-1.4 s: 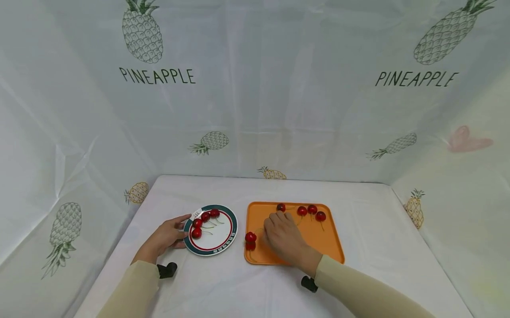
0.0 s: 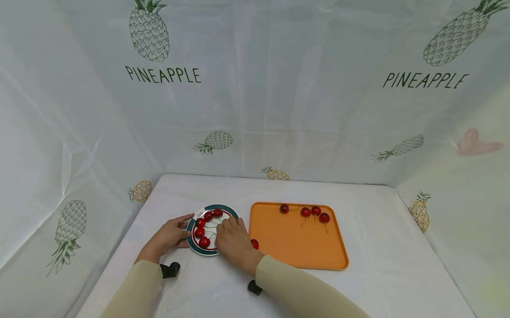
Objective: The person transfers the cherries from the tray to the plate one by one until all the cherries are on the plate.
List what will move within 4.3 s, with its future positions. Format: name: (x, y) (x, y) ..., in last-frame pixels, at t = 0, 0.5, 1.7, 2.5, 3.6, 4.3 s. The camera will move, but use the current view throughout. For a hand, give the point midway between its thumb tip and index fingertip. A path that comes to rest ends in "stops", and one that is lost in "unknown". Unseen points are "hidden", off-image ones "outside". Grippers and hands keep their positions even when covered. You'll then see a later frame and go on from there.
right hand: (220, 239) (220, 240) (258, 239) (261, 255) (266, 256) (271, 255)

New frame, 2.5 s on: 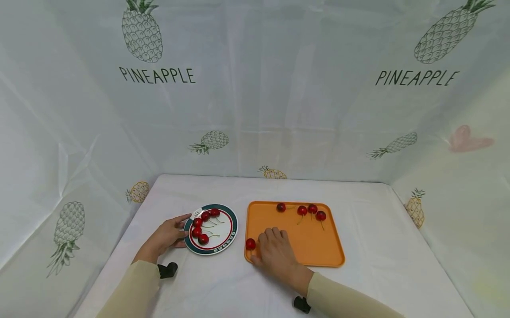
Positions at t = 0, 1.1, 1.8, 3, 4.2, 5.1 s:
red cherry: (250, 244) (250, 246) (251, 246) (252, 243) (251, 239) (218, 224)
right hand: (258, 254) (263, 254) (268, 253) (262, 254) (260, 253) (229, 235)

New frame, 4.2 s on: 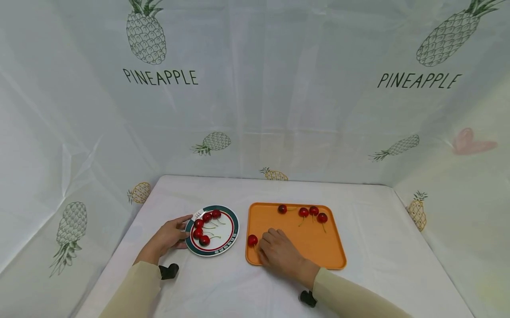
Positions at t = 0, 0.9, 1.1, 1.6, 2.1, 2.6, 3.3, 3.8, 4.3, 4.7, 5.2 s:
red cherry: (252, 240) (219, 225) (216, 225) (210, 226) stops
right hand: (261, 254) (230, 236) (226, 236) (220, 235) (220, 235) (219, 234) (244, 224) (280, 218) (312, 218) (318, 221) (322, 224)

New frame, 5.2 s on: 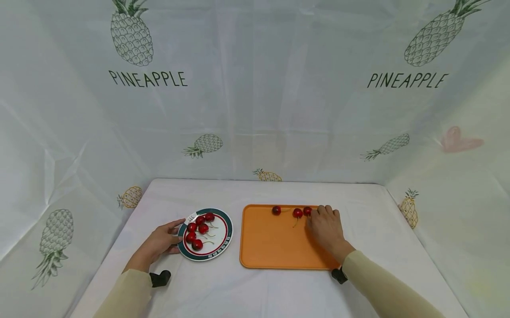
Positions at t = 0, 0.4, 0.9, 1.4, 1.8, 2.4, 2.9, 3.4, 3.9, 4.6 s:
red cherry: (307, 211) (307, 212) (296, 203) (269, 208) (243, 216) (210, 240) (208, 245) stops
right hand: (316, 224) (318, 224) (312, 218) (286, 217) (260, 224) (227, 243) (224, 244) (224, 242) (224, 242) (263, 225)

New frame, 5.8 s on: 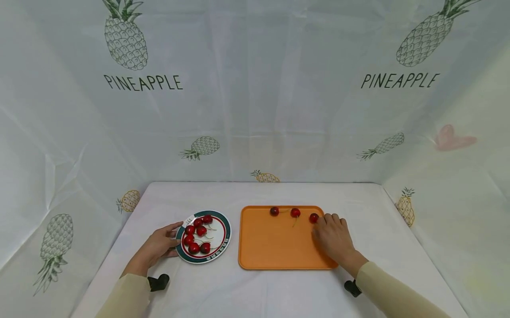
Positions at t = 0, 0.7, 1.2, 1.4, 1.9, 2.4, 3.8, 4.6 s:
red cherry: (314, 218) (314, 218) (314, 218) (314, 218) (310, 215) (297, 212) (225, 218) (215, 223)
right hand: (322, 233) (325, 233) (328, 235) (328, 234) (330, 231) (316, 226) (243, 227) (229, 232)

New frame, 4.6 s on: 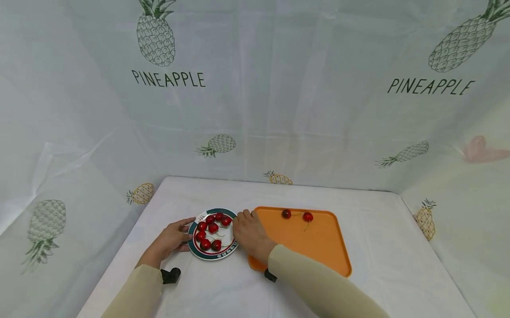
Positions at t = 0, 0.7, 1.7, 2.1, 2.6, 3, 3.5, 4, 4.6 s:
red cherry: (308, 216) (308, 216) (308, 216) (308, 216) (311, 218) (313, 218) (303, 222) (299, 230) (301, 228)
right hand: (240, 231) (239, 229) (304, 220) (315, 225) (321, 230) (324, 232) (322, 233) (317, 235) (316, 237)

